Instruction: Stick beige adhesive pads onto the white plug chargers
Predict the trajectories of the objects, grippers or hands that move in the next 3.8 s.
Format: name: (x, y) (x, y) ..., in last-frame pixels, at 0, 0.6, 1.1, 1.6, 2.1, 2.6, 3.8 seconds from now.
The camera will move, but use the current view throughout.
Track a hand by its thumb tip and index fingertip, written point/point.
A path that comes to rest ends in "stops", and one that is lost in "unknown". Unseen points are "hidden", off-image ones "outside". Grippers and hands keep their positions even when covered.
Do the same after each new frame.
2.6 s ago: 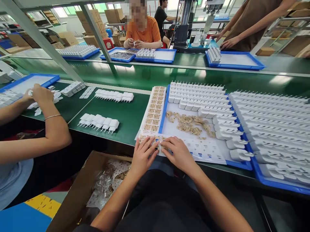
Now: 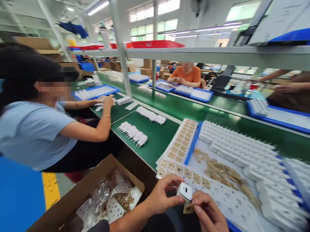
white plug charger: (185, 192) (190, 191) (198, 206) (201, 209) (199, 207) (199, 203) (194, 201)
beige adhesive pad: (189, 208) (203, 221) (209, 216) (206, 214) (202, 210) (199, 206) (197, 203)
left hand: (186, 203)/(185, 181) (190, 203)/(189, 185) (194, 216)/(201, 198) (195, 216)/(202, 199) (195, 214)/(201, 198) (193, 210)/(195, 198) (188, 207)/(190, 192)
right hand: (198, 205)/(196, 207) (214, 222)/(214, 225) (216, 214)/(217, 214) (214, 213)/(214, 212) (209, 209)/(210, 210) (204, 213)/(206, 197) (201, 211)/(199, 211)

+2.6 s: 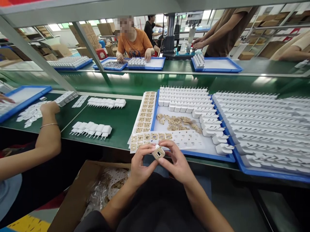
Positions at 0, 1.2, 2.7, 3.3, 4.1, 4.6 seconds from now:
white backing strip with beige pads: (167, 138) (167, 138) (164, 145) (167, 157) (164, 151) (165, 128)
beige adhesive pad: (158, 153) (157, 153) (175, 129) hidden hidden hidden
beige adhesive pad: hidden hidden hidden (165, 150) (179, 145) (176, 138)
left hand: (158, 158)/(154, 150) (155, 159)/(152, 149) (153, 144)/(155, 138) (157, 153)/(161, 147) (155, 151)/(159, 147) (155, 125)/(161, 123)
right hand: (161, 156)/(161, 145) (159, 156)/(155, 158) (178, 128)/(175, 128) (169, 151)/(165, 146) (185, 142)/(182, 142) (181, 136)/(177, 136)

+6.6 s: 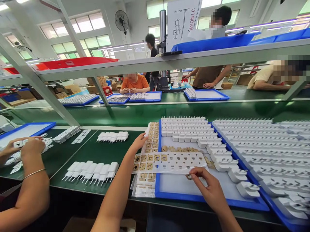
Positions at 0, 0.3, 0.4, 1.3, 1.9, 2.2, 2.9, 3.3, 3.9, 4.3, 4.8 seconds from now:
white plug charger: hidden hidden hidden (172, 134) (174, 172) (189, 179) (186, 181) (184, 179) (186, 181) stops
beige adhesive pad: (189, 177) (189, 177) (189, 176) (191, 175) (193, 184) (199, 194) (196, 190) (192, 198) (192, 183) (190, 183) (188, 183)
left hand: (148, 136)/(146, 133) (147, 136)/(146, 132) (147, 136)/(146, 133) (177, 141)/(178, 134) (178, 179)/(170, 161) (192, 188)/(185, 173) (190, 190)/(183, 174) (190, 189)/(183, 172) (189, 190)/(186, 172) stops
right hand: (193, 174)/(192, 175) (193, 174)/(192, 175) (193, 174)/(192, 175) (197, 174)/(194, 175) (199, 182)/(197, 183) (203, 190)/(201, 192) (200, 186)/(199, 185) (196, 192)/(194, 191) (197, 179)/(197, 178) stops

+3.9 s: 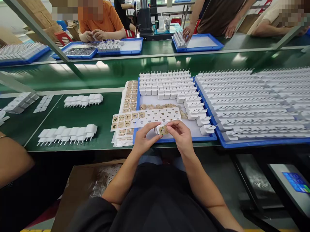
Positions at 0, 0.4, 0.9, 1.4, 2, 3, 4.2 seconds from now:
white plug charger: (160, 130) (160, 130) (160, 130) (159, 130) (161, 130) (161, 132) (108, 131)
left hand: (161, 136)/(160, 123) (162, 136)/(161, 124) (162, 136)/(161, 124) (161, 136)/(161, 125) (161, 135)/(161, 127) (162, 137)/(160, 129) (113, 129)/(107, 121)
right hand: (167, 127)/(168, 126) (166, 126)/(166, 126) (165, 127)/(166, 127) (163, 126)/(165, 125) (158, 130)/(162, 126) (162, 128)/(162, 127) (169, 109)/(167, 105)

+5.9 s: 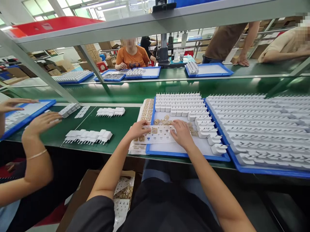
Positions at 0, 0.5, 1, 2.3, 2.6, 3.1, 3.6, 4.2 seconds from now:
beige adhesive pad: hidden (157, 130) (168, 138) (168, 148) (171, 155) (172, 144) (168, 140) (167, 141)
left hand: (151, 129)/(149, 127) (157, 131)/(154, 129) (154, 124)/(154, 122) (167, 142)/(165, 133) (170, 146)/(170, 135) stops
right hand: (172, 129)/(169, 124) (158, 132)/(156, 131) (173, 135)/(172, 135) (171, 145)/(171, 145) (172, 148)/(173, 149) (176, 140)/(177, 140) (172, 138)/(175, 135) (171, 138)/(173, 134)

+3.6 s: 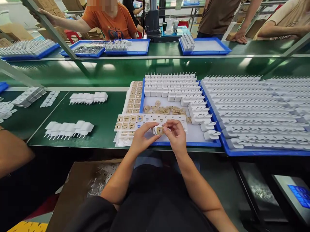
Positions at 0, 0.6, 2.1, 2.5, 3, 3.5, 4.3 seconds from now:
white plug charger: (157, 130) (157, 131) (157, 133) (156, 133) (157, 133) (152, 128) (94, 123)
beige adhesive pad: (159, 130) (158, 131) (157, 134) (156, 133) (158, 133) (172, 109) hidden
left hand: (160, 136)/(159, 125) (160, 136)/(159, 125) (160, 136)/(158, 130) (159, 138)/(157, 129) (159, 139)/(158, 129) (156, 133)/(155, 122) (103, 121)/(100, 118)
right hand: (164, 128)/(167, 124) (163, 128)/(166, 123) (159, 130)/(159, 129) (160, 130)/(159, 127) (162, 129)/(160, 126) (174, 111)/(172, 108) (169, 115)/(167, 115)

